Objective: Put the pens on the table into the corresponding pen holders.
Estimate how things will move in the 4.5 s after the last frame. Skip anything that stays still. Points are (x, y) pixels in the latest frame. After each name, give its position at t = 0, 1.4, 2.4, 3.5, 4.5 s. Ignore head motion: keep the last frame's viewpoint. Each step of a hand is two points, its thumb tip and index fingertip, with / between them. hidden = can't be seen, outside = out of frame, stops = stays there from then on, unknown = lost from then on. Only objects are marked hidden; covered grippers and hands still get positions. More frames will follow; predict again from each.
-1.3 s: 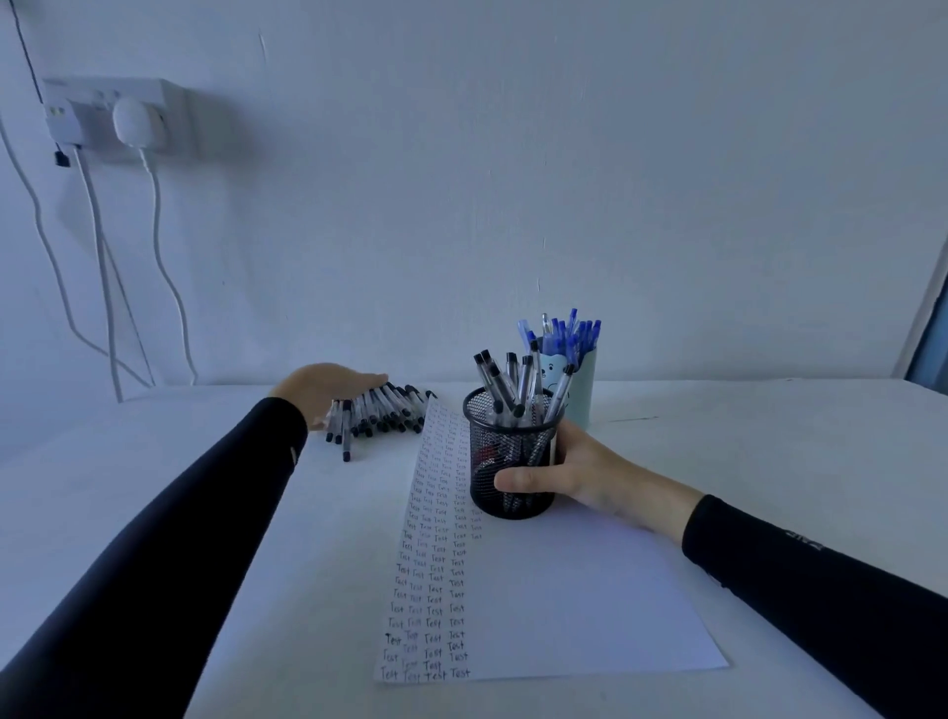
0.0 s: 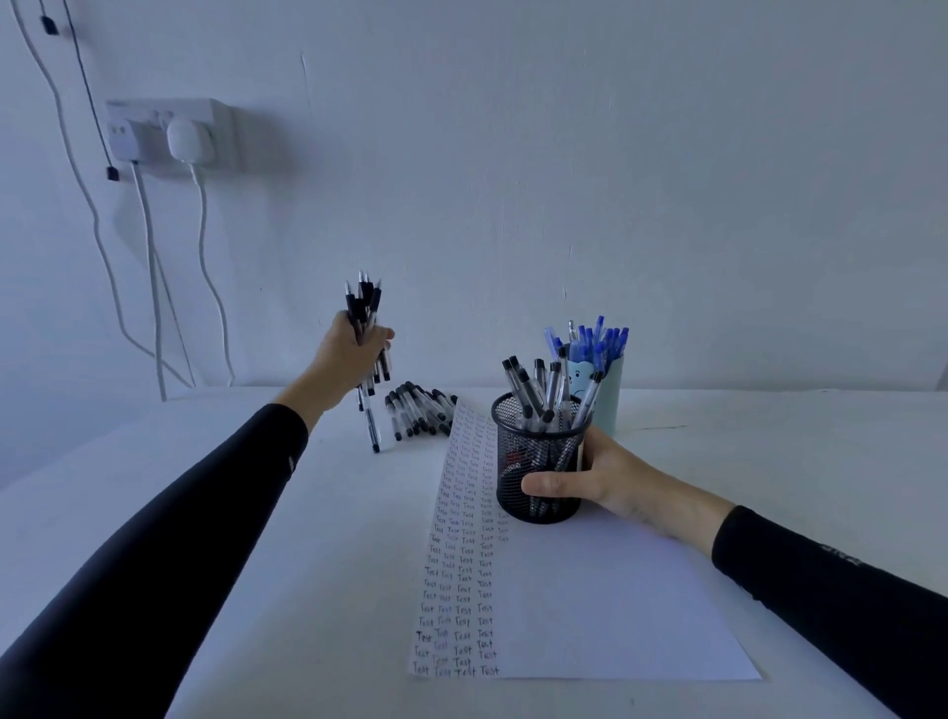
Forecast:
bunch of black pens: (366, 341) (486, 374) (507, 381) (536, 381) hidden
left hand: (381, 329)/(374, 329) (496, 400)/(473, 390) (490, 326)/(514, 338) (571, 319)/(559, 306) (440, 372)/(400, 389)

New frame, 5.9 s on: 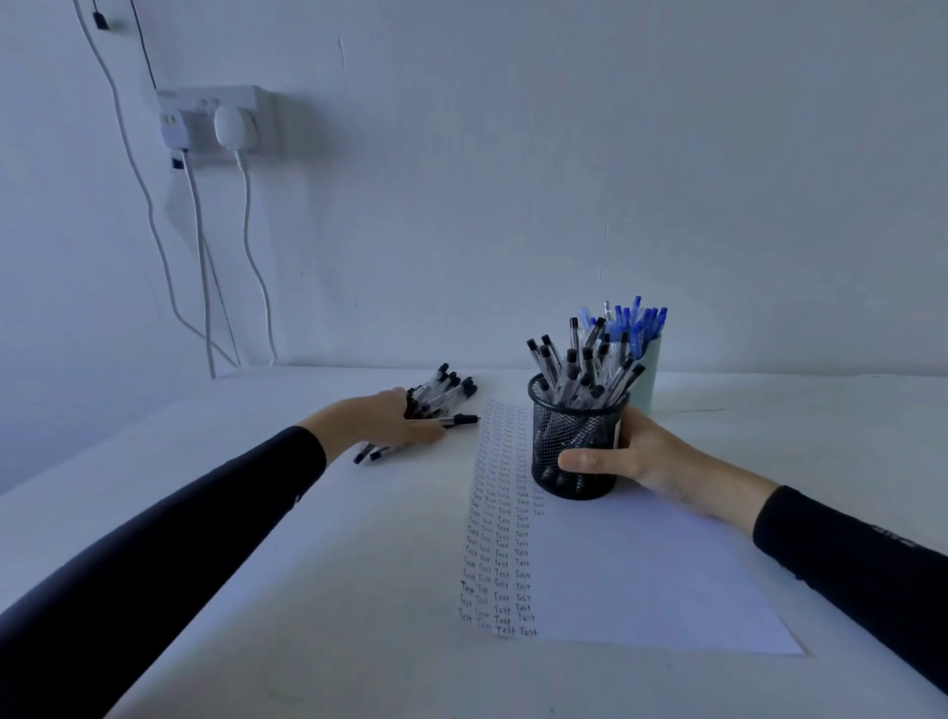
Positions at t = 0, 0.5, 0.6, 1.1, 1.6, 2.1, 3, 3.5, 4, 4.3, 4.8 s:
bunch of black pens: (415, 412) (411, 399) (407, 400) (401, 395) (394, 306) (400, 372) (508, 335) (595, 311) (597, 326) (625, 303) (649, 292)
left hand: (457, 428)/(399, 433) (456, 386)/(411, 383) (455, 392)/(402, 388) (444, 403)/(401, 389) (414, 300)/(405, 303) (427, 384)/(409, 383) (463, 380)/(451, 368) (509, 324)/(526, 306) (512, 309)/(531, 318) (542, 322)/(599, 284) (546, 352)/(572, 258)
right hand: (557, 461)/(549, 403) (559, 462)/(554, 406) (561, 463)/(554, 407) (562, 462)/(554, 404) (558, 463)/(554, 404) (557, 462)/(550, 403) (558, 446)/(582, 353) (558, 381)/(582, 307) (560, 396)/(577, 303) (562, 395)/(577, 319) (561, 390)/(567, 321)

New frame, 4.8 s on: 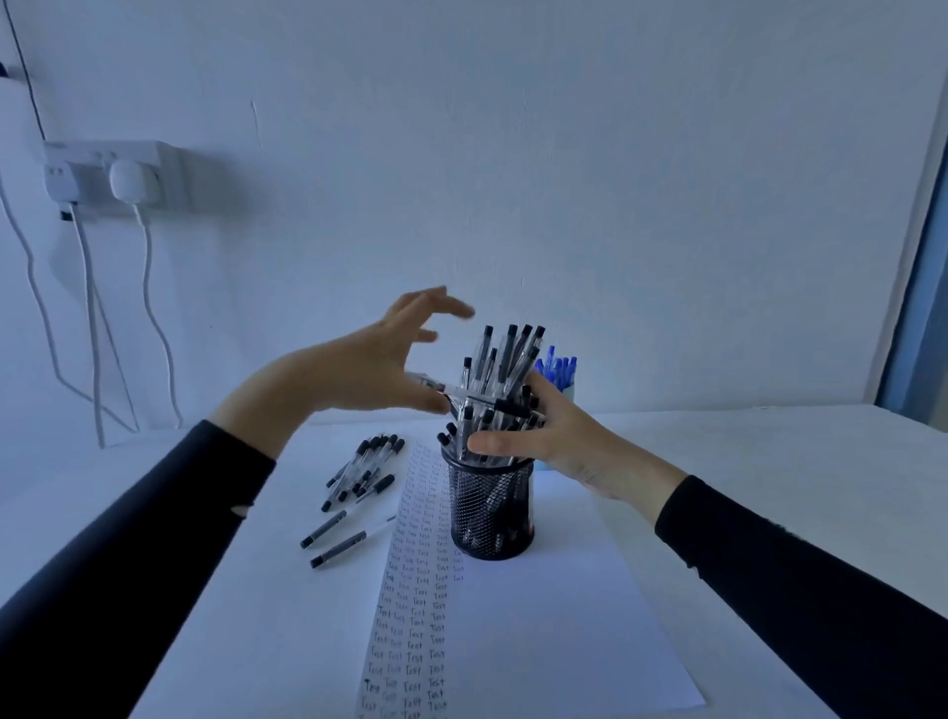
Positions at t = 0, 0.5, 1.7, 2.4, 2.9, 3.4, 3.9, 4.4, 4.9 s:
bunch of black pens: (361, 470) (361, 470) (361, 470) (361, 470) (361, 470) (346, 467) (326, 483) (272, 530) (289, 509)
left hand: (456, 410)/(477, 318) (429, 337)/(444, 318) (542, 446)/(505, 382) (545, 457)/(512, 407) (378, 444)/(354, 445) (367, 472)/(339, 454) (326, 492)/(312, 481) (249, 463)/(252, 476) (171, 435)/(196, 447)
right hand: (472, 447)/(479, 376) (479, 447)/(481, 384) (561, 291)/(496, 300) (549, 358)/(481, 398) (585, 383)/(539, 412) (576, 412)/(536, 449) (586, 390)/(554, 421) (381, 549)/(290, 489) (304, 531)/(289, 485)

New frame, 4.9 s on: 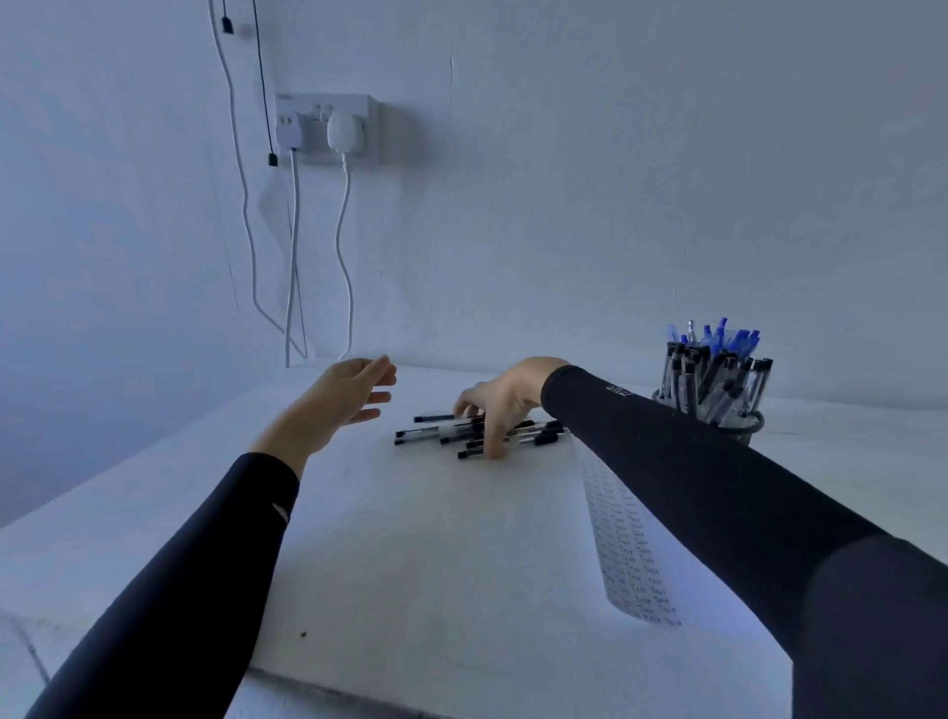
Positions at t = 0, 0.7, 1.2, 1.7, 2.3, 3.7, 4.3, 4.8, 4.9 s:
black mesh pen holder: (708, 442) (708, 442) (708, 442) (708, 442) (708, 442) (706, 460) (699, 455) (716, 463) (715, 463)
bunch of black pens: (477, 434) (495, 418) (826, 174) outside (901, 269) (755, 364) (713, 352) (729, 365) (729, 364)
left hand: (385, 357)/(396, 371) (399, 411)/(401, 406) (607, 410)/(579, 384) (741, 449)/(701, 379) (728, 363)/(729, 351) (723, 444)/(688, 358) (733, 400)/(673, 355) (767, 418)/(696, 351) (764, 415)/(714, 367)
right hand: (493, 455)/(466, 416) (468, 432)/(485, 421) (769, 131)/(787, 142) (885, 243)/(896, 258) (851, 241)/(866, 256) (783, 255)/(765, 246) (768, 257)/(699, 286) (746, 365)/(714, 345) (760, 361)/(709, 343)

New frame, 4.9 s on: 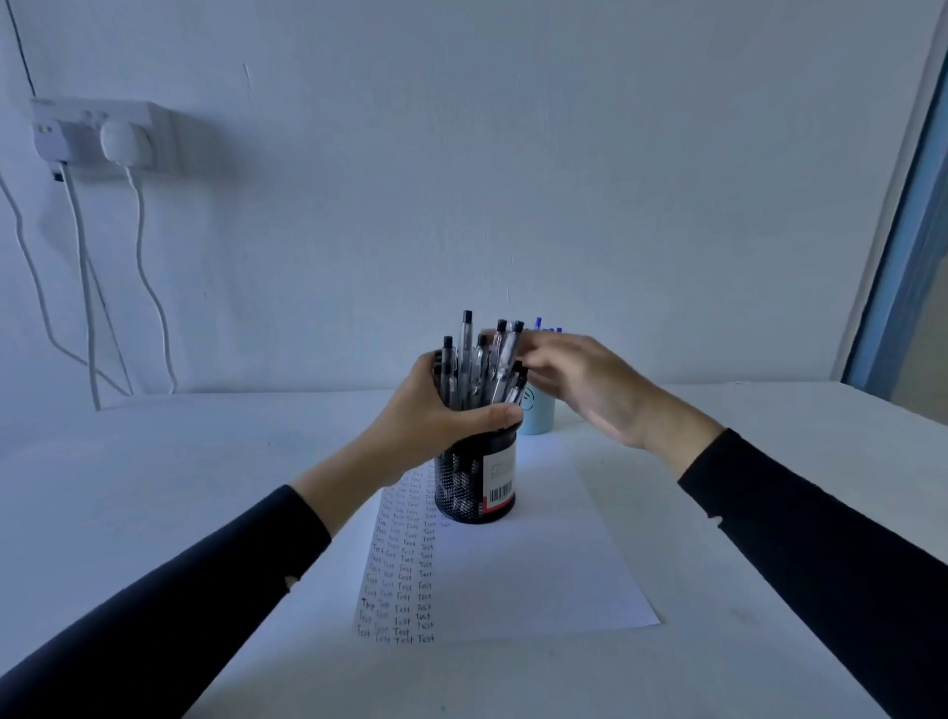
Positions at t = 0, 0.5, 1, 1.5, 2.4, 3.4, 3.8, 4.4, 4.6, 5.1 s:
bunch of black pens: (484, 369) (476, 380) (474, 387) hidden hidden hidden hidden hidden hidden hidden
left hand: (521, 414)/(494, 371) (499, 458)/(495, 392) (510, 450)/(499, 385) (497, 442)/(474, 382) (523, 416)/(486, 372) (508, 423)/(499, 382) (523, 411)/(481, 366) (479, 410)/(499, 399) (491, 422)/(506, 408) (487, 465)/(504, 421)
right hand: (521, 363)/(479, 349) (469, 312)/(438, 318) (460, 335)/(428, 309) (474, 470)/(476, 410) (459, 480)/(486, 414) (459, 477)/(470, 406) (464, 468)/(485, 403) (458, 480)/(487, 409) (467, 480)/(480, 407) (487, 522)/(474, 452)

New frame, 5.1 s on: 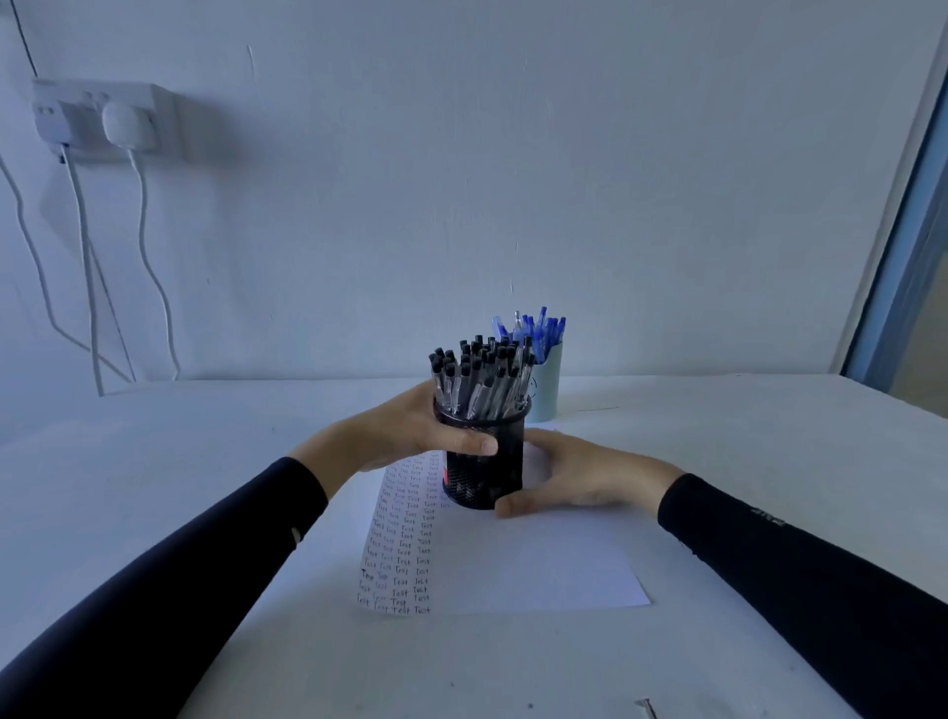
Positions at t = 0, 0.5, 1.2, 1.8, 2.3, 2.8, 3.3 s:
black mesh pen holder: (481, 455) (444, 388) stops
teal bear pen holder: (538, 381) (538, 381) (526, 381) stops
left hand: (493, 451)/(510, 409) (469, 377)/(463, 349) (457, 405)/(425, 377) (461, 399)/(425, 371) (457, 397)/(438, 376) (483, 321)/(465, 276) (487, 301)/(468, 308)
right hand: (493, 507)/(479, 439) (513, 507)/(504, 433) (509, 391)/(543, 356) stops

